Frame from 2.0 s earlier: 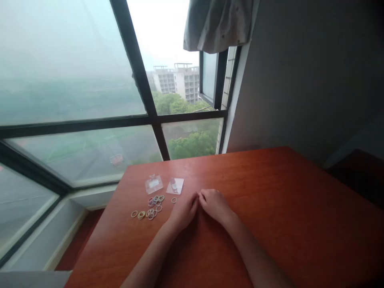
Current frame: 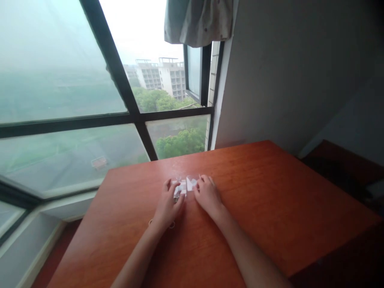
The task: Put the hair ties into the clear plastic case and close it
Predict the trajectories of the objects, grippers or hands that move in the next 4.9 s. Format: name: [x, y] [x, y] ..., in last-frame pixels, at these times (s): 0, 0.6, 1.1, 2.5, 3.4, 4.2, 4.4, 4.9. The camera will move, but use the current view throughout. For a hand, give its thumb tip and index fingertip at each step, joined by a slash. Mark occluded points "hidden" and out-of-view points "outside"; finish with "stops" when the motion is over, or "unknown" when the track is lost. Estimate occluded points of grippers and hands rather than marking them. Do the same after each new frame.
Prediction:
blue hair tie: [137, 208] [137, 208] [173, 213] [181, 214] stops
left hand: [182, 194]/[181, 185] [162, 215]/[159, 207] [170, 224]/[173, 219] [168, 197]/[169, 198] [174, 216]/[175, 219] [173, 214]/[173, 216] [173, 206]/[176, 204] [171, 200]/[174, 201]
right hand: [196, 186]/[196, 186] [197, 186]/[194, 185] [196, 188]/[193, 187] [199, 189]/[197, 182] [188, 212]/[183, 214] [192, 203]/[194, 205] [194, 199]/[194, 201] [194, 204]/[192, 205]

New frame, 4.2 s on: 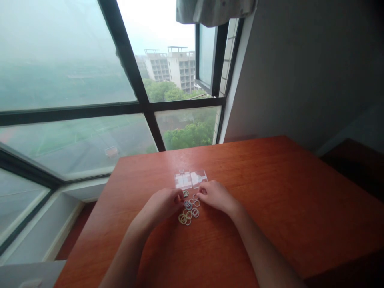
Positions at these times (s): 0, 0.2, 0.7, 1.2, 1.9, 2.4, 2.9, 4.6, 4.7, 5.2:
yellow hair tie: [182, 218] [182, 218] [182, 218] [182, 218] [182, 218] [182, 214] [183, 210] hidden hidden [184, 211]
left hand: [180, 204]/[180, 205] [180, 196]/[183, 194] [179, 190]/[181, 191] [177, 187]/[180, 187] [182, 211]/[184, 204] [185, 214]/[185, 207] [179, 215]/[177, 214] [188, 223]/[184, 206] [189, 222]/[184, 206] [183, 213]/[179, 206]
right hand: [199, 195]/[200, 197] [202, 190]/[201, 192] [201, 195]/[199, 196] [199, 197]/[198, 197] [198, 200]/[197, 200] [199, 200]/[197, 200] [204, 206]/[204, 206] [203, 200]/[203, 200] stops

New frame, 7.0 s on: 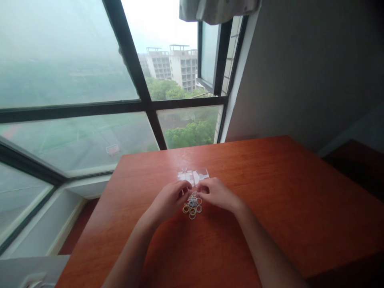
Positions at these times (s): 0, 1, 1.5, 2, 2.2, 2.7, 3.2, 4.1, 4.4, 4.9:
light pink hair tie: [194, 190] [179, 176] hidden hidden hidden hidden hidden hidden hidden hidden
white hair tie: hidden [198, 201] [198, 201] [197, 200] [197, 200] [197, 196] [195, 186] [180, 175] hidden hidden
left hand: [189, 193]/[190, 194] [177, 175]/[176, 176] [178, 175]/[177, 175] [178, 177]/[178, 176] [178, 178]/[179, 177] [180, 179]/[181, 178] [192, 188]/[193, 189] [177, 176]/[176, 177] stops

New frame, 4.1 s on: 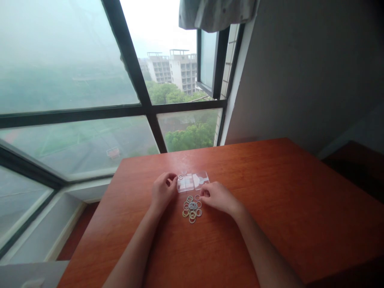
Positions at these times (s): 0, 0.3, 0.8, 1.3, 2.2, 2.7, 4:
white hair tie: [199, 204] [199, 204] [199, 204] [200, 204] [201, 206] [199, 188] [195, 189]
left hand: [177, 178]/[177, 180] [177, 179]/[177, 180] [177, 179]/[178, 179] [178, 180]/[178, 180] [179, 181]/[180, 181] [188, 186]/[189, 187] [191, 190]/[192, 193]
right hand: [203, 198]/[202, 199] [203, 198]/[202, 200] [204, 200]/[203, 202] [202, 204]/[202, 203] [205, 204]/[204, 206] [201, 189]/[200, 190] [199, 189]/[199, 190]

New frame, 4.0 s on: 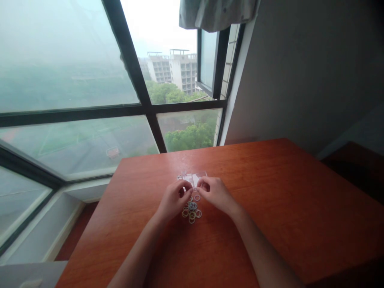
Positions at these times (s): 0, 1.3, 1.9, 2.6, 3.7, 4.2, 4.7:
white hair tie: [194, 189] [180, 179] hidden hidden hidden hidden hidden
pale blue hair tie: [198, 214] [198, 214] [198, 214] [199, 213] [194, 190] [181, 181] hidden
left hand: [191, 190]/[191, 193] [177, 178]/[176, 180] [178, 180]/[177, 182] [177, 181]/[177, 182] [192, 191]/[193, 193] [181, 182]/[180, 183] [176, 178]/[176, 180]
right hand: [199, 189]/[199, 191] [202, 201]/[200, 202] [200, 216]/[201, 213] [202, 215]/[203, 215] [198, 192]/[199, 193] stops

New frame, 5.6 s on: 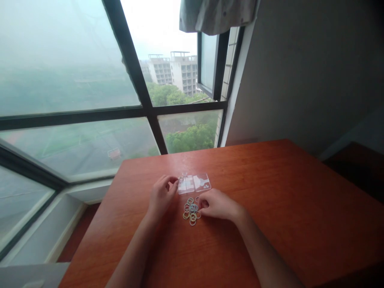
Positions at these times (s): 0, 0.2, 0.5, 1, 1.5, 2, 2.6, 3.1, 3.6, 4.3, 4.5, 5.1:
pale green hair tie: [193, 222] [193, 222] [193, 222] [193, 222] [193, 222] [193, 222] [193, 222] [193, 222] [193, 222] [193, 223] [192, 225] [195, 193]
cream hair tie: [199, 214] [199, 215] [199, 215] [198, 209] [196, 192] [186, 187] [180, 180] hidden hidden hidden hidden hidden
left hand: [177, 182]/[178, 183] [177, 183]/[178, 184] [175, 183]/[175, 185] [177, 184]/[178, 185] [193, 194]/[194, 196] [185, 188]/[186, 190] [177, 179]/[177, 180] [177, 181]/[177, 182] [177, 182]/[178, 184] [177, 183]/[179, 184] [177, 183]/[179, 184] [185, 187]/[186, 189]
right hand: [203, 211]/[201, 212] [202, 215]/[202, 214] [202, 215]/[202, 214] [201, 209]/[201, 210] [198, 194]/[199, 196] [200, 195]/[199, 195] [200, 197]/[199, 198] [203, 211]/[201, 213] [200, 217]/[200, 217] [196, 220]/[188, 223] [195, 221]/[190, 224] [197, 194]/[196, 195]

